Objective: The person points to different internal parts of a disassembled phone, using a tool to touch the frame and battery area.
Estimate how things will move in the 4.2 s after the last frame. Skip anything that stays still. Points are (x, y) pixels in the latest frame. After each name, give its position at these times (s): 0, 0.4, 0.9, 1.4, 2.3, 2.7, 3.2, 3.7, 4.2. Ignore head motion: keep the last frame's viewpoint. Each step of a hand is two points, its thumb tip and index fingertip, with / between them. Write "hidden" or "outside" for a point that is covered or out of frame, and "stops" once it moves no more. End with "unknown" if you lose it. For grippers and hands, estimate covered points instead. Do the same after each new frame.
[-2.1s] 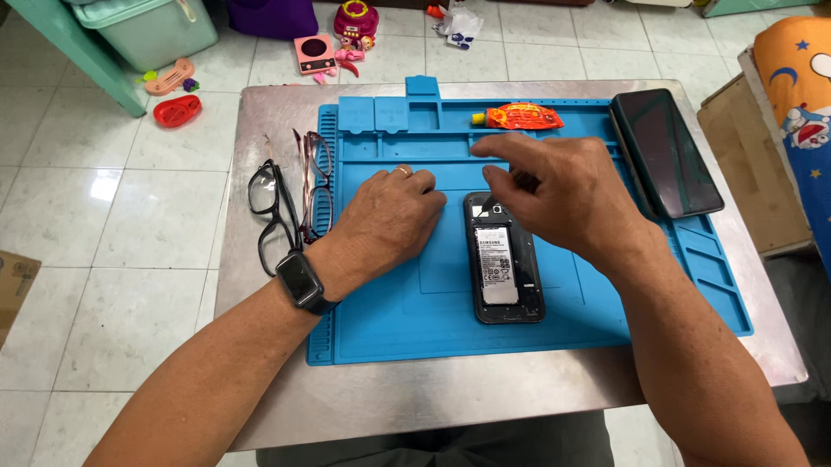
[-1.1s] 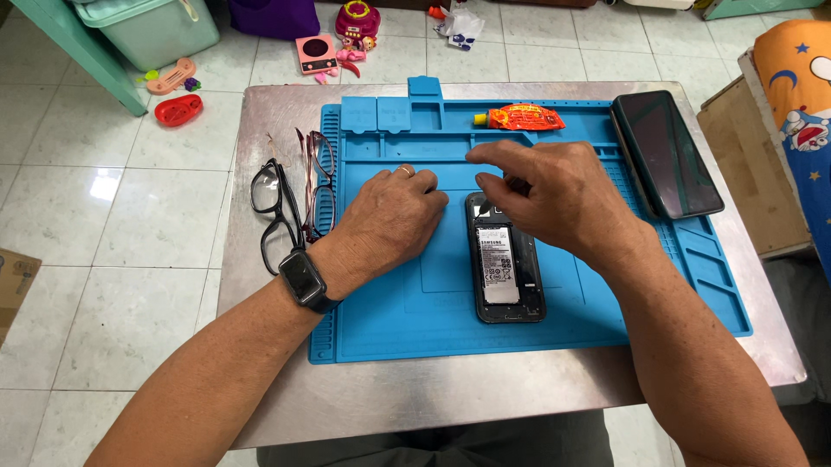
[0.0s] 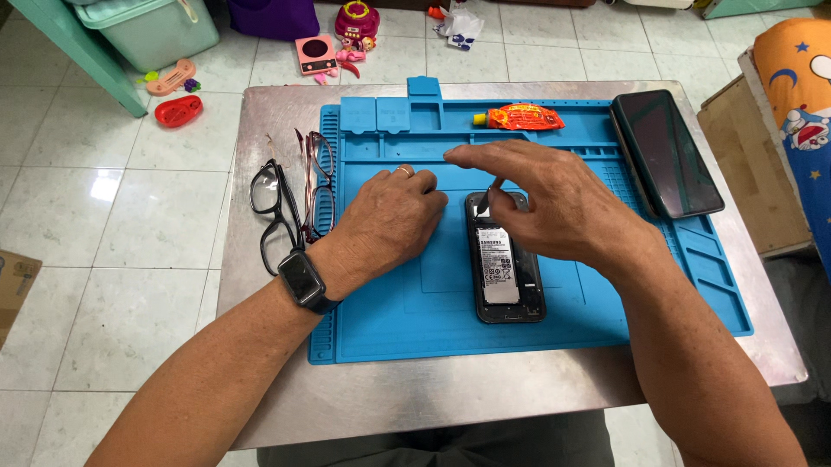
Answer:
slim precision screwdriver: (496, 184) (501, 181) (504, 178) (515, 187) (514, 184) (513, 185) (509, 187) (540, 174) (560, 189)
right hand: (494, 189)/(445, 145) (492, 186)/(454, 144) (491, 183)/(460, 141) (492, 186)/(460, 158) (489, 178)/(465, 146) (488, 179)/(461, 150) (483, 180)/(459, 150) (514, 159)/(488, 134) (550, 164)/(533, 145)

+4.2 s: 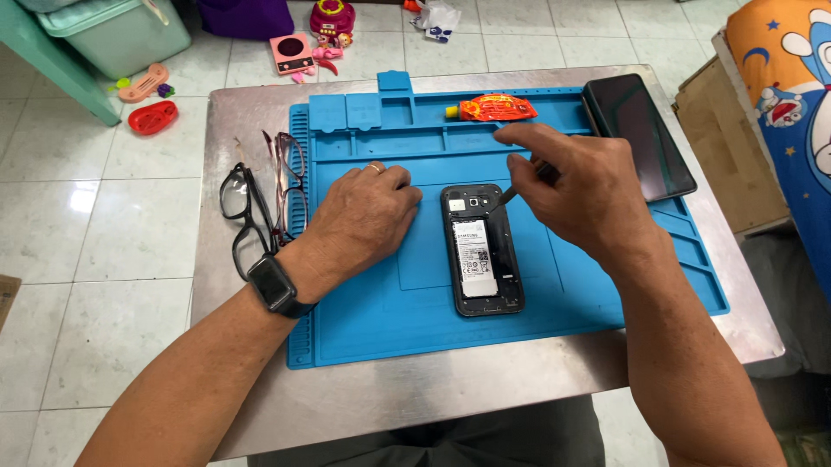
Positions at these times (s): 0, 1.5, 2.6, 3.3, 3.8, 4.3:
slim precision screwdriver: (530, 179) (511, 179) (523, 175) (523, 175) (509, 179) (514, 175)
right hand: (519, 154)/(501, 136) (514, 185)/(467, 141) (495, 172)/(492, 131) (495, 170)/(489, 129) (492, 172)/(467, 142) (500, 165)/(472, 131)

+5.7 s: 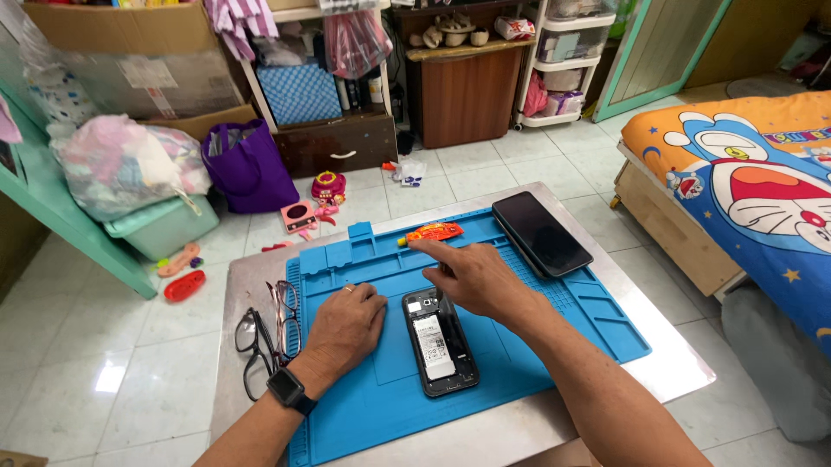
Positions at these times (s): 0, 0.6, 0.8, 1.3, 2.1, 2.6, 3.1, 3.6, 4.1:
slim precision screwdriver: (444, 274) (446, 284) (438, 284) (438, 282) (438, 279) (449, 275) (494, 304) (488, 306) (461, 303)
left hand: (383, 306)/(383, 305) (363, 440)/(375, 427) outside/(385, 447) (386, 396)/(375, 364) (384, 395)/(384, 388) stops
right hand: (430, 264)/(410, 241) (441, 283)/(411, 250) (434, 280)/(403, 251) (434, 257)/(423, 239) (437, 267)/(413, 238) (450, 260)/(435, 226) (500, 285)/(505, 256) (495, 285)/(499, 259) (463, 288)/(443, 254)

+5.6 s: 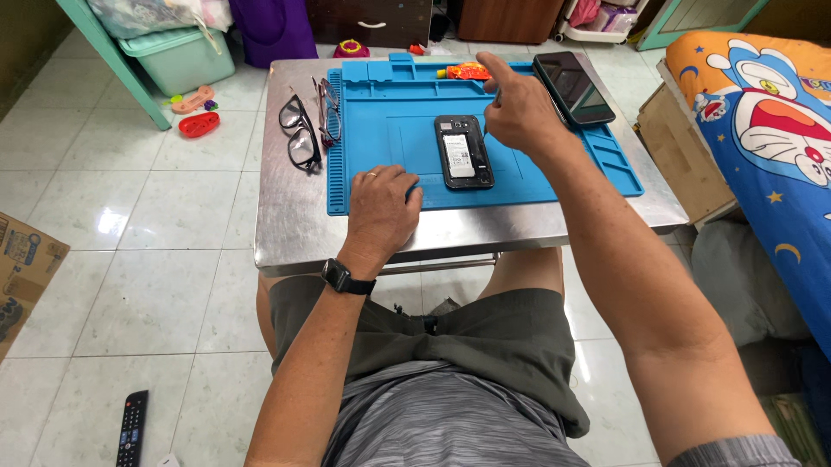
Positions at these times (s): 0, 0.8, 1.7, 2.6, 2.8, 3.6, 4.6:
right hand: (501, 105)/(483, 51) (480, 92)/(479, 70) (483, 96)/(481, 56) (482, 99)/(488, 97) (472, 103)/(486, 91) (481, 101)/(479, 81) (490, 105)/(477, 78)

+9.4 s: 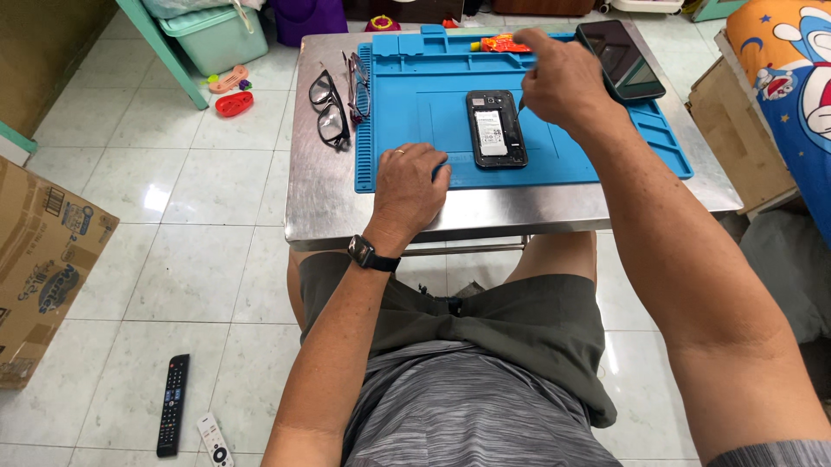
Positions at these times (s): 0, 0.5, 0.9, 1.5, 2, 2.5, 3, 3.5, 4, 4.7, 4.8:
slim precision screwdriver: (527, 91) (530, 85) (530, 82) (533, 84) (579, 127) (568, 131) (566, 131) (564, 129) (545, 122) stops
right hand: (537, 73)/(518, 34) (518, 67)/(529, 39) (524, 65)/(519, 42) (527, 68)/(523, 26) (602, 108)/(617, 85) (591, 105)/(600, 82) (588, 107)/(592, 80) (584, 105)/(588, 82) (557, 102)/(553, 59) (548, 93)/(538, 70) (543, 102)/(520, 67)

